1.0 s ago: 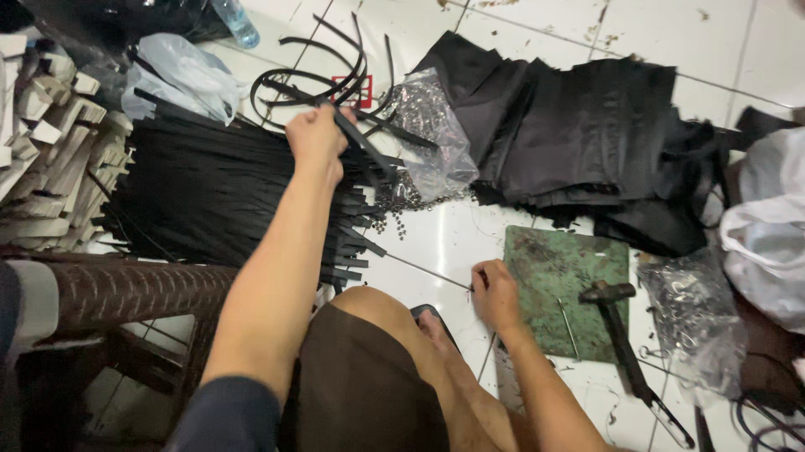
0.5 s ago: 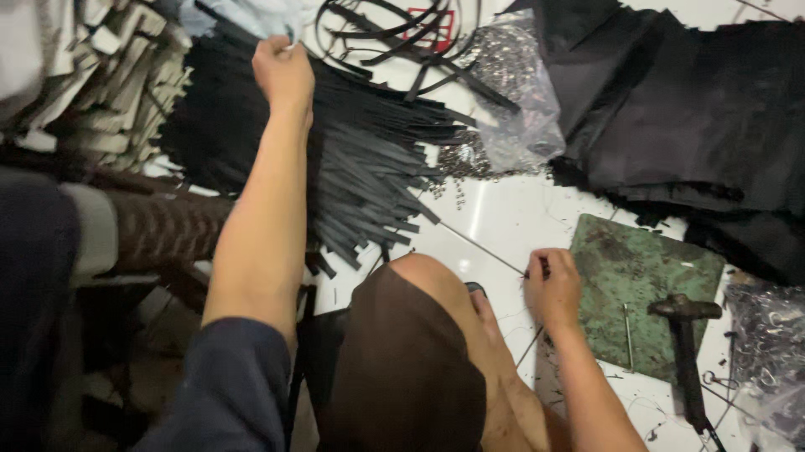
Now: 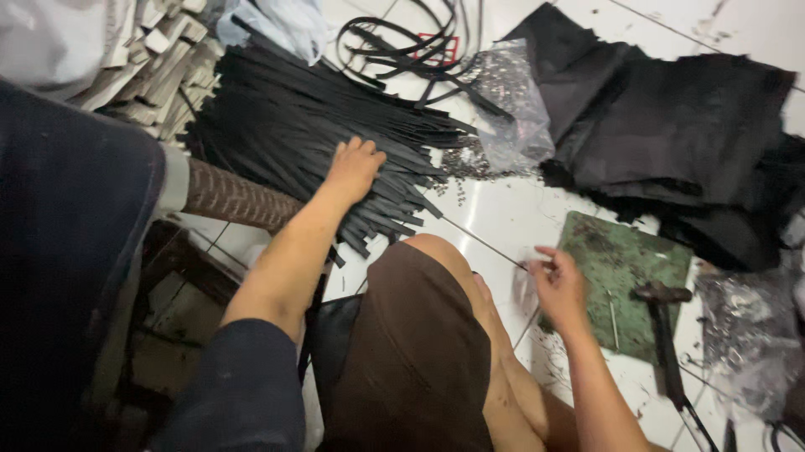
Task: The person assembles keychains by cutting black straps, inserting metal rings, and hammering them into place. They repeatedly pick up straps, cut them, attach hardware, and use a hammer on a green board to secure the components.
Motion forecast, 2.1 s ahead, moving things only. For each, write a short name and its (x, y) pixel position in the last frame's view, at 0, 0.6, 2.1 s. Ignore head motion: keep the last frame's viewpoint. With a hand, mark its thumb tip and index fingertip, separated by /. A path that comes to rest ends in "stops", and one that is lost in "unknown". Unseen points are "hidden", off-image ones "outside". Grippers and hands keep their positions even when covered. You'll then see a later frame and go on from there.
flat black strap: (365, 176) (538, 301) (591, 329)
left hand: (374, 174)/(381, 162) (534, 310)/(541, 309) (635, 342)/(624, 351)
right hand: (534, 265)/(538, 250) (570, 346)/(588, 319) outside

